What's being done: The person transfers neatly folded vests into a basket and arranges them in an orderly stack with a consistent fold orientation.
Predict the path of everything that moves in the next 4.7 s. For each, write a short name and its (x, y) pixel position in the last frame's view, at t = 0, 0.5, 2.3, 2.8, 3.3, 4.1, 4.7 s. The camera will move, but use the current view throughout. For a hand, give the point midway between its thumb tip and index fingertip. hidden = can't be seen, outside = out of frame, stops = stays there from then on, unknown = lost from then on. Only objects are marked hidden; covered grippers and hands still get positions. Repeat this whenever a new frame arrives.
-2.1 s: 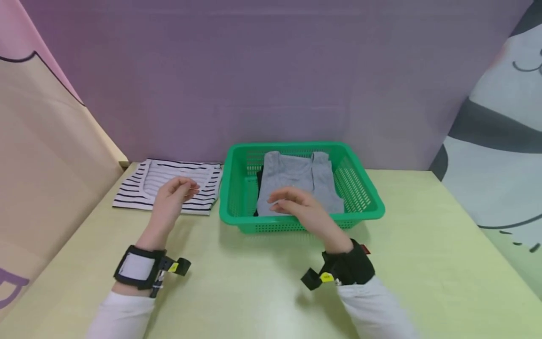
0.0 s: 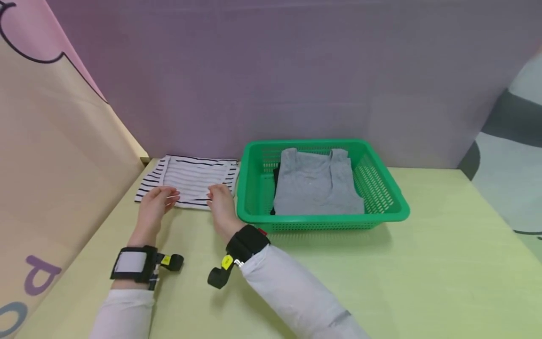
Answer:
black-and-white striped vest: (189, 182) (189, 182) (191, 185) (191, 193) (191, 196) (191, 199) (189, 206)
right hand: (211, 188) (217, 188) (219, 198) (230, 192) unknown

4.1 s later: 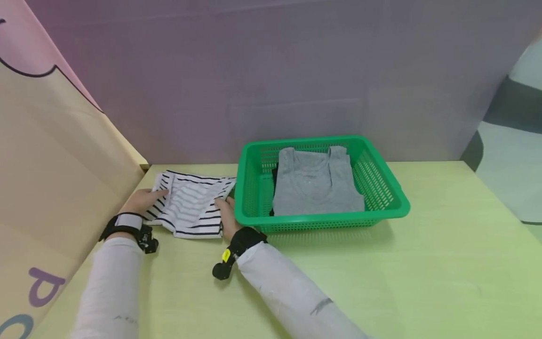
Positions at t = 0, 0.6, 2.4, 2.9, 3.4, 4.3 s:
black-and-white striped vest: (191, 203) (189, 210) (162, 215) (151, 214) (145, 207) hidden
right hand: (216, 200) (205, 211) (194, 216) (184, 211) (181, 199) unknown

